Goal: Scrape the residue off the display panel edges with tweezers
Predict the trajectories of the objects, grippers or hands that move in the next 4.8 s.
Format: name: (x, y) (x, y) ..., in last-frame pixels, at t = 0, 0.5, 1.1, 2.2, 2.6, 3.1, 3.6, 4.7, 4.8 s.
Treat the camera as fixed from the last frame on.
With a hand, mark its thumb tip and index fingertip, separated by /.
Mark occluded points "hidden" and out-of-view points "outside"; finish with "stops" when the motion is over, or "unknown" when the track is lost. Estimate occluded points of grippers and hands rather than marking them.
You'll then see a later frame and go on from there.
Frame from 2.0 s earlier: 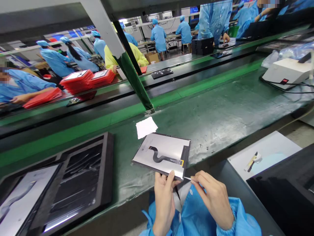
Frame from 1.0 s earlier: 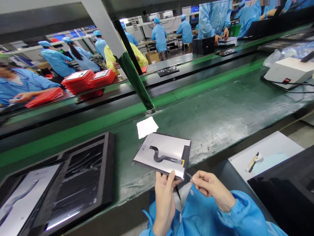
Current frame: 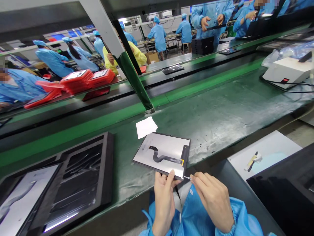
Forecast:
metal tweezers: (191, 180) (191, 180) (191, 183) (193, 181) (191, 179) (191, 181) hidden (193, 192) (193, 192)
left hand: (176, 169)/(166, 165) (176, 168)/(167, 168) (176, 168)/(167, 167) (175, 168)/(167, 165) (176, 168)/(167, 165) (176, 169)/(170, 170) (183, 183)/(184, 192) (187, 179)/(189, 176) (187, 180)/(189, 177)
right hand: (194, 179)/(192, 186) (186, 179)/(193, 186) (188, 179)/(190, 188) (194, 182)/(190, 182) (194, 180)/(190, 182) (192, 180)/(191, 187) unknown

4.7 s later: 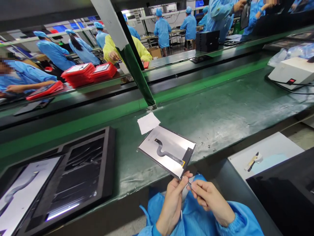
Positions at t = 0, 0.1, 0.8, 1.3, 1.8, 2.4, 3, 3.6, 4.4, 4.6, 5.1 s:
metal tweezers: (193, 189) (193, 189) (193, 184) (193, 181) (193, 188) (193, 188) (194, 181) (197, 174) stops
left hand: (188, 176)/(189, 174) (188, 177)/(189, 174) (180, 175)/(185, 176) (180, 175)/(185, 175) (181, 175)/(185, 176) (189, 178)/(191, 176) (183, 176)/(186, 176) (187, 174)/(186, 182) (188, 172)/(188, 180) stops
right hand: (191, 182)/(194, 195) (191, 182)/(194, 195) (194, 185)/(188, 186) (193, 183)/(190, 188) (189, 178)/(192, 189) (190, 181)/(191, 189) (194, 176)/(191, 187) (187, 171)/(185, 179) (187, 169)/(186, 178) stops

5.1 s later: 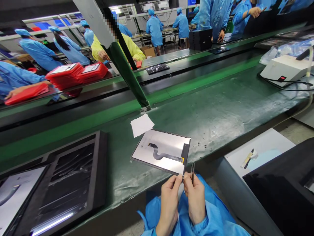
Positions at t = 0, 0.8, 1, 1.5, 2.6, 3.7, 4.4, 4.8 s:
metal tweezers: (192, 174) (193, 174) (192, 175) (192, 174) (190, 179) (191, 188) (191, 190) (191, 183)
left hand: (184, 175)/(186, 180) (184, 175)/(185, 180) (184, 175)/(185, 179) (184, 175)/(185, 179) (182, 175)/(183, 182) (186, 179)/(189, 175) (186, 178)/(186, 178) (180, 180)/(185, 175)
right hand: (183, 171)/(182, 179) (183, 172)/(183, 180) (183, 172)/(183, 179) (182, 172)/(183, 179) (192, 180)/(186, 179) (186, 181)/(187, 189) (188, 182)/(192, 191) (189, 185)/(190, 188)

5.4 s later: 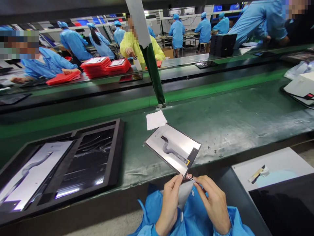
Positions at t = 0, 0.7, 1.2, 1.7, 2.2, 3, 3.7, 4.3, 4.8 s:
metal tweezers: (196, 182) (194, 183) (194, 188) (195, 191) (195, 191) (200, 184) (198, 182) (196, 186) (199, 181)
right hand: (197, 183)/(191, 181) (190, 180)/(193, 190) (190, 181)/(192, 189) (190, 182)/(192, 193) (191, 181)/(189, 190) (198, 183)/(194, 183) (198, 182)/(192, 180) (194, 181)/(195, 189) (198, 180)/(196, 182)

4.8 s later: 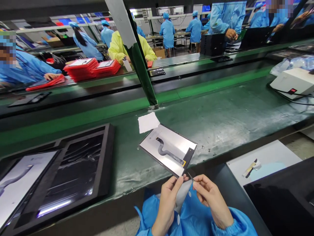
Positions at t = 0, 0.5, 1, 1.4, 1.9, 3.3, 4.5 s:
silver display panel with flex cable: (168, 149) (167, 150) (166, 153) stops
metal tweezers: (194, 182) (194, 179) (194, 177) (198, 174) (199, 168) (198, 172) (201, 169)
left hand: (185, 176)/(187, 177) (182, 178)/(183, 179) (175, 182)/(176, 184) (173, 183)/(175, 184) (175, 186)/(177, 187) (175, 180)/(182, 189) (176, 179)/(182, 190)
right hand: (193, 181)/(192, 183) (195, 180)/(192, 181) (196, 178)/(191, 179) (198, 175)/(194, 176) (201, 169)/(196, 167) (199, 173)/(195, 172) (202, 170)/(198, 172)

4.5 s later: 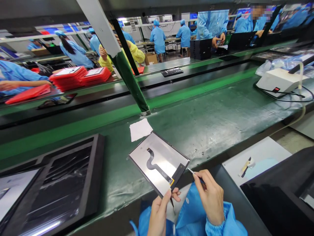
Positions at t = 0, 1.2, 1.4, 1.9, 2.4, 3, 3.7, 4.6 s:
left hand: (170, 188)/(178, 198) (166, 190)/(175, 196) (167, 191)/(176, 199) (168, 191)/(176, 198) (169, 191)/(176, 202) (169, 191)/(176, 202) (168, 192)/(173, 200) (166, 192)/(170, 210)
right hand: (197, 175)/(193, 177) (199, 171)/(195, 171) (200, 171)/(196, 172) (199, 170)/(196, 174) (197, 169)/(197, 178) (199, 168)/(197, 173) (198, 167)/(197, 175) (197, 174)/(195, 179)

